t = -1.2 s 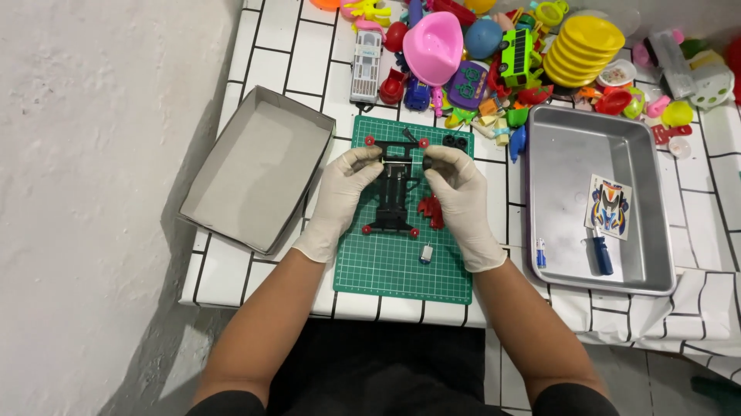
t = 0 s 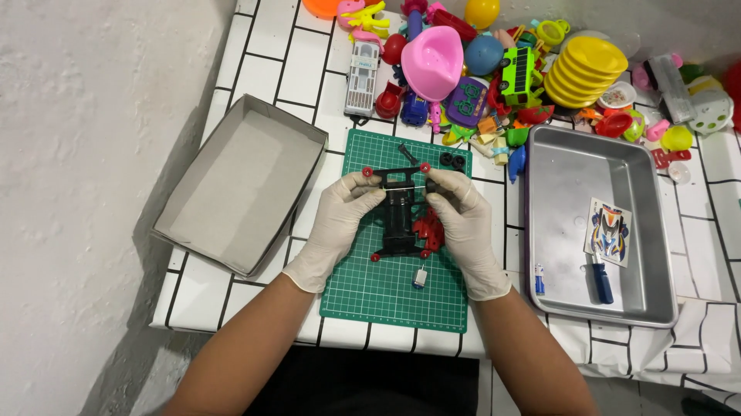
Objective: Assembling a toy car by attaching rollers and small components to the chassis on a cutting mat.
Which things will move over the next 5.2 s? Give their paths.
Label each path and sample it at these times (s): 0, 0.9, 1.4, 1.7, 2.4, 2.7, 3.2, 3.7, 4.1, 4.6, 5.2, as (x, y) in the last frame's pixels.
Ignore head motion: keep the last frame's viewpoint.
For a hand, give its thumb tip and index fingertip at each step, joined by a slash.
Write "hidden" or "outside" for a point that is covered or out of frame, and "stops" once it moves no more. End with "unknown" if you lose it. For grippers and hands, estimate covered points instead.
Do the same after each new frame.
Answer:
black toy car chassis with red rollers: (398, 213) (400, 220) (401, 222) (401, 215) (388, 203) (390, 181) (416, 200) (418, 223) (393, 178) (384, 166) (387, 173)
left hand: (386, 192)/(380, 177) (389, 198)/(383, 183) (390, 200)/(385, 184) (398, 203)/(391, 176) (373, 188)/(363, 167) (375, 172)/(358, 154) (345, 183)/(383, 186) (431, 214)/(435, 225) (391, 166)/(410, 167) (381, 155)/(403, 156) (384, 163)/(408, 156)
right hand: (428, 193)/(432, 171) (426, 194)/(425, 177) (420, 196)/(419, 182) (422, 194)/(429, 177) (431, 204)/(428, 170) (409, 216)/(423, 166) (446, 193)/(456, 160) (445, 192)/(450, 161) (417, 215)/(413, 210) (424, 206)/(422, 192) (432, 194)/(431, 179)

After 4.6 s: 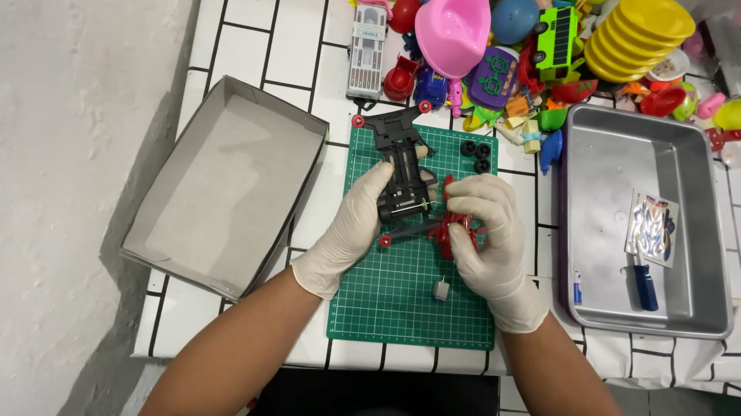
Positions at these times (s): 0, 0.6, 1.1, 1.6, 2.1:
small silver and blue motor: (441, 290) (441, 290) (441, 290) (439, 292) (511, 215)
small red plastic clip: hidden (467, 199) (482, 237) (488, 238) hidden
right hand: (451, 219)/(450, 204) (462, 206)/(461, 186) (496, 243)/(481, 237) (433, 312)/(440, 284) (518, 237)/(515, 209)

